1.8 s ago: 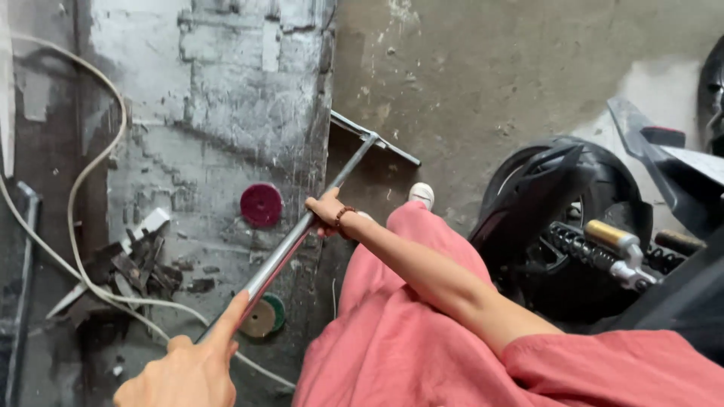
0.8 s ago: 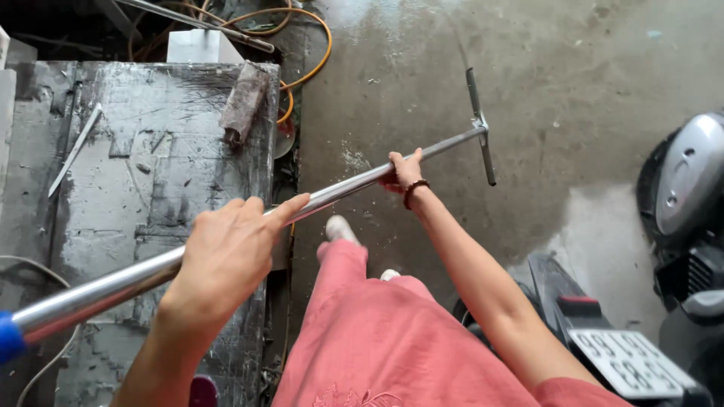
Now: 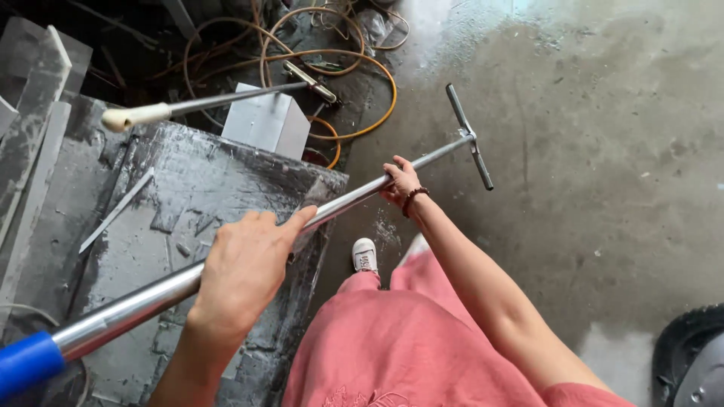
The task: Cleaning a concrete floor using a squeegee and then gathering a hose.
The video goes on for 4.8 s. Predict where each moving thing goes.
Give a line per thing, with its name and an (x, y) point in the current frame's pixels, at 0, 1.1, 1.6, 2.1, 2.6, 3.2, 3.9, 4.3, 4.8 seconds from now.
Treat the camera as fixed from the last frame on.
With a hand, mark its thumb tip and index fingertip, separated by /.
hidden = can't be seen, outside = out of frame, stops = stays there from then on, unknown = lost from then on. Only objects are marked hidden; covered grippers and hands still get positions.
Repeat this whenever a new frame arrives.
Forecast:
long metal floor squeegee with blue grip: (339, 205) (281, 88) (290, 49) outside outside hidden hidden hidden hidden
left hand: (277, 239)/(309, 207) (223, 141)/(241, 112) (293, 95)/(294, 56) outside outside outside outside outside outside
right hand: (385, 163)/(395, 156) (352, 80)/(345, 72) (380, 45)/(372, 36) outside outside outside outside outside outside

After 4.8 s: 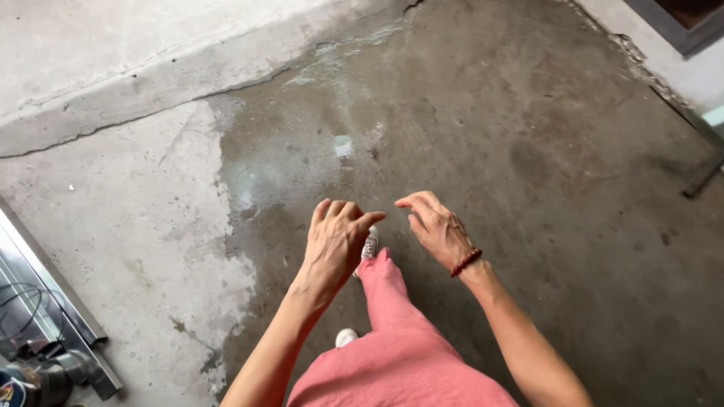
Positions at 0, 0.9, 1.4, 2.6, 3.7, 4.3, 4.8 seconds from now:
left hand: (364, 228)/(382, 213) outside outside outside outside outside outside
right hand: (411, 217)/(401, 204) outside outside outside outside outside outside

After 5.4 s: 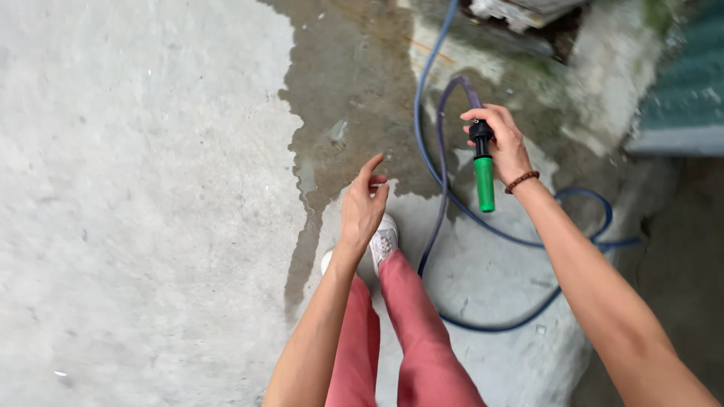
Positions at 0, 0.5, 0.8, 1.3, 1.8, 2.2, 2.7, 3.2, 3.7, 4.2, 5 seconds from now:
blue garden hose with green nozzle: (445, 170) (482, 206) (485, 214) (517, 256) (453, 309) (378, 302) (279, 236) (332, 102) (295, 69) (174, 15) outside
left hand: (384, 184)/(378, 156) (532, 184)/(528, 202) (549, 238)/(563, 248) outside outside unknown
right hand: (483, 139)/(466, 121) (567, 389)/(579, 360) outside outside outside outside outside (422, 352)/(439, 366) unknown

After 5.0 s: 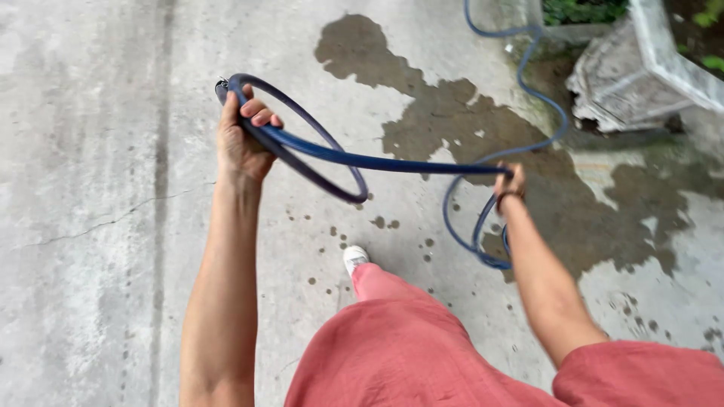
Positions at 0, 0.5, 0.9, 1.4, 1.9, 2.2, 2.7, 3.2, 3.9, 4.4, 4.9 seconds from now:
blue garden hose with green nozzle: (362, 162) (228, 71) outside outside outside outside outside outside outside outside outside
left hand: (227, 90)/(247, 86) (43, 11)/(61, 11) outside outside outside outside outside outside outside outside outside
right hand: (499, 161)/(504, 169) outside outside outside outside outside outside outside outside outside outside

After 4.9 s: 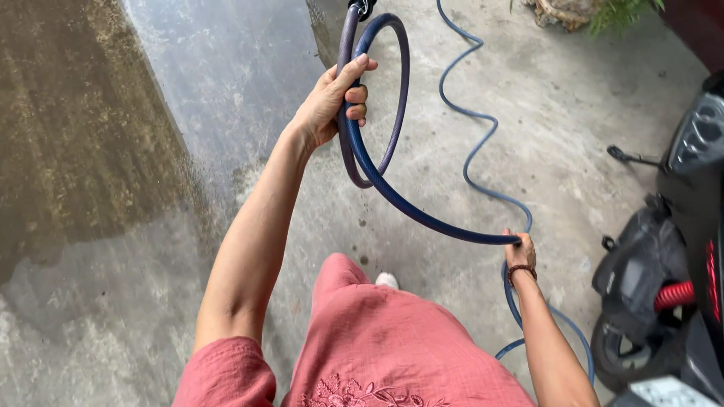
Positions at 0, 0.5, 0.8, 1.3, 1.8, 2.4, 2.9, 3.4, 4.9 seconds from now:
blue garden hose with green nozzle: (396, 200) (361, 17) outside outside outside outside outside outside outside
left hand: (362, 55)/(376, 67) outside outside outside outside outside outside outside outside
right hand: (504, 228)/(514, 236) (475, 70)/(484, 86) (473, 7)/(481, 23) outside outside outside outside outside outside

